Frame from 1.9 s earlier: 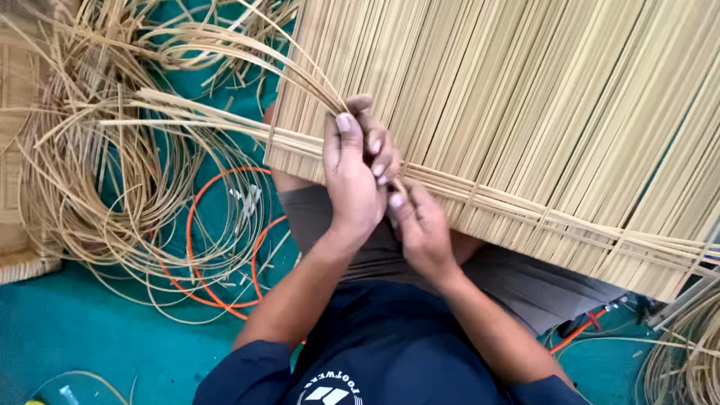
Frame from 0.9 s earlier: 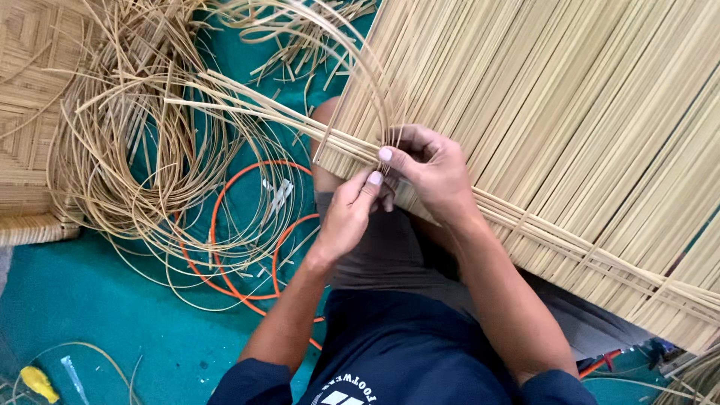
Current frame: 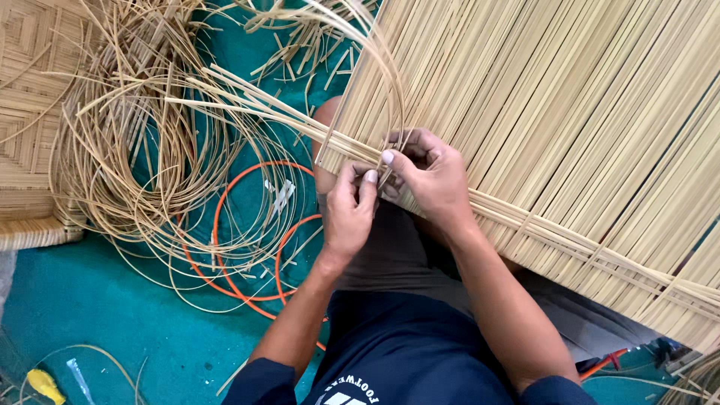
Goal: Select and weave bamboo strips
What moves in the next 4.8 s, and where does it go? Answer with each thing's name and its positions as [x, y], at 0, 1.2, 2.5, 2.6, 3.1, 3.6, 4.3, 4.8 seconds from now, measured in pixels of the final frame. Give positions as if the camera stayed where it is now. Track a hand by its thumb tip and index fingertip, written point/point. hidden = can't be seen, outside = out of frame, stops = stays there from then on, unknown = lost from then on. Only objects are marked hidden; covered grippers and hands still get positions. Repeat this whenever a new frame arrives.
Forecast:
bundle of bamboo strips: [397, 101] [391, 122] [332, 65] [328, 65] [339, 55] [350, 58] [352, 71] [372, 78]
left hand: [368, 172]/[376, 177] [383, 188]/[386, 189] [333, 89]/[339, 94] [330, 80]/[336, 86] [338, 71]/[340, 83] [347, 73]/[349, 73] [346, 73]/[354, 73] [350, 91]/[359, 98]
right hand: [384, 155]/[386, 140] [377, 171]/[384, 134] [368, 96]/[347, 84] [364, 85]/[349, 75] [359, 59]/[350, 48] [363, 67]/[349, 55] [364, 67]/[351, 57] [367, 69]/[390, 29]

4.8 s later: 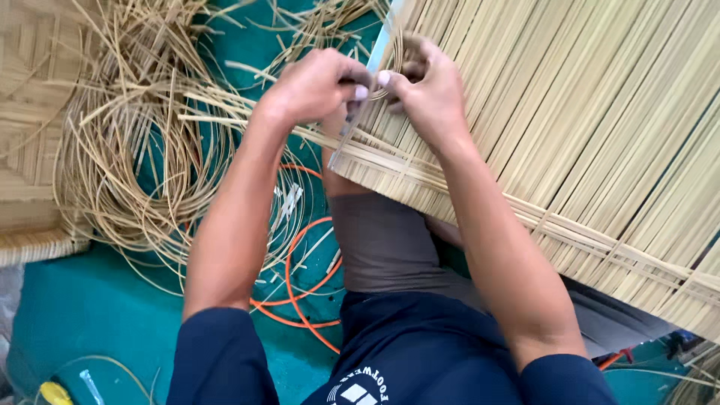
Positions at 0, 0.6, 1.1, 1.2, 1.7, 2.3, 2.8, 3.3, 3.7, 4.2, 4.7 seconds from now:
bundle of bamboo strips: [385, 81] [413, 99] [419, 96] [417, 96] [434, 79] [475, 136] [502, 118] [504, 119] [508, 131] [565, 169] [599, 160]
left hand: [363, 95]/[371, 101] [340, 91]/[363, 67] [411, 110]/[405, 110] [409, 107]/[406, 108] [422, 101]/[423, 75] [412, 137]/[418, 137] [483, 141]/[487, 129] [488, 141]/[499, 117] [461, 159]/[487, 152] [486, 158]/[489, 157] [561, 168]/[567, 154]
right hand: [380, 73]/[402, 30] [441, 72]/[441, 68] [455, 97]/[442, 98] [453, 93]/[438, 97] [455, 57]/[459, 66] [497, 115]/[507, 97] [543, 132]/[538, 118] [524, 95]/[531, 99] [540, 113]/[553, 80] [607, 145]/[616, 133] [625, 149]/[624, 139]

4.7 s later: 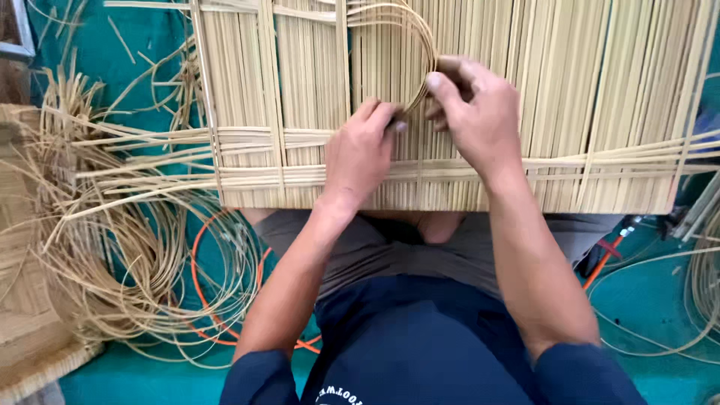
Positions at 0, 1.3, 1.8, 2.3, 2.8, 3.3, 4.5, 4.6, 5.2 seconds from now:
bundle of bamboo strips: [419, 99] [459, 119] [506, 100] [500, 97] [518, 94] [590, 99] [614, 111] [616, 108] [586, 105]
left hand: [397, 119]/[398, 105] [411, 131]/[413, 129] [492, 131]/[491, 116] [490, 123]/[493, 99] [477, 138]/[491, 129] [564, 110]/[573, 99] [593, 129]/[583, 122] [587, 127]/[581, 119] [589, 115]/[586, 112]
right hand: [423, 81]/[422, 72] [457, 89]/[471, 69] [530, 82]/[524, 78] [505, 68]/[512, 72] [512, 90]/[528, 40] [574, 113]/[587, 102] [715, 28]/[703, 49] outside [605, 93]/[605, 69]

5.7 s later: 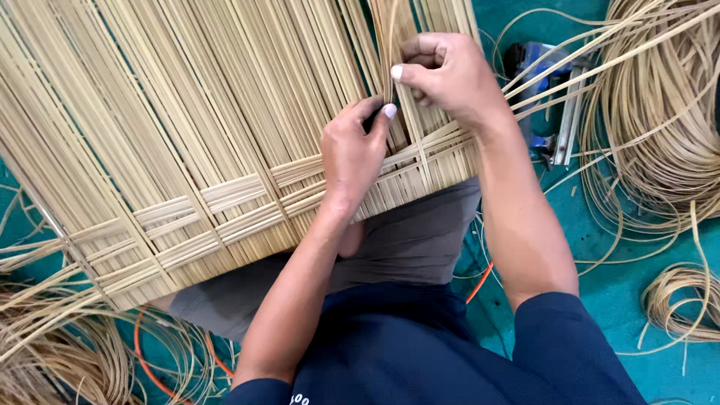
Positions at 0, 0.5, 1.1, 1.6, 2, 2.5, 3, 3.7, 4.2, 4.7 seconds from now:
bundle of bamboo strips: [389, 96] [323, 161] [353, 149] [356, 148] [358, 146] [357, 148] [272, 181] [302, 157] [320, 161] [314, 165]
left hand: [390, 107]/[386, 101] [404, 127]/[400, 131] [471, 89]/[467, 89] [465, 79]/[460, 84] [463, 77]/[461, 51] [473, 97]/[477, 78] [342, 175]/[356, 154] [64, 244]/[50, 228] [82, 244]/[100, 270] unknown
right hand: [398, 73]/[399, 70] [405, 78]/[428, 84] [520, 34]/[489, 28] [480, 55]/[487, 51] [483, 44]/[493, 65] [519, 56]/[520, 46] [489, 85]/[485, 77] [403, 101]/[397, 95] [342, 147]/[341, 134] [337, 153]/[333, 141]

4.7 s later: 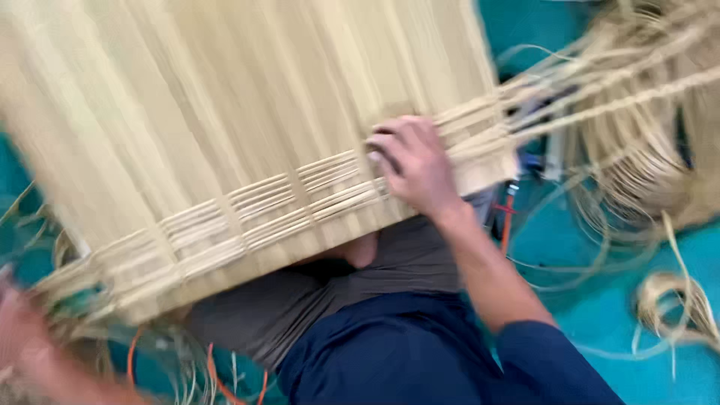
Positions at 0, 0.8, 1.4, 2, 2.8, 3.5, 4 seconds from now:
bundle of bamboo strips: [321, 177] [294, 168] [301, 158] stops
right hand: [371, 155]/[368, 143] [327, 174]/[320, 162] [246, 237]/[230, 233] [249, 243]/[232, 241] [254, 247]/[248, 238] [262, 243]/[252, 235] [207, 295]/[177, 282]

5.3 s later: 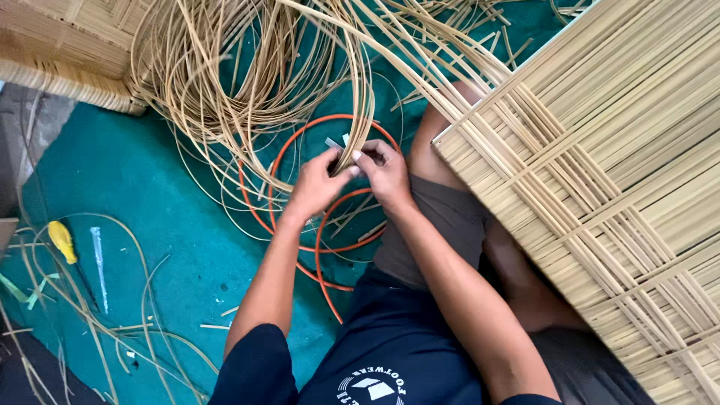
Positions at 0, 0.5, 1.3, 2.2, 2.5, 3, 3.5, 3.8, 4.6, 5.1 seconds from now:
bundle of bamboo strips: [360, 118] [345, 119] [339, 115] [353, 109] [335, 105] [344, 111] [348, 119] [349, 121] stops
left hand: [355, 169]/[345, 167] [345, 167]/[340, 166] [347, 160]/[339, 158] [367, 152]/[361, 150] [350, 149]/[336, 127] [354, 143]/[351, 140] [359, 170]/[355, 158] [359, 170]/[353, 163] [357, 164]/[353, 159] [356, 171]/[351, 157]
right hand: [355, 150]/[356, 145] [357, 153]/[360, 150] [365, 148]/[362, 140] [352, 173]/[355, 163] [352, 168]/[363, 149] [339, 185]/[352, 138] [358, 155]/[359, 143] [354, 159]/[356, 150] [360, 157]/[362, 157] [363, 149]/[365, 152]

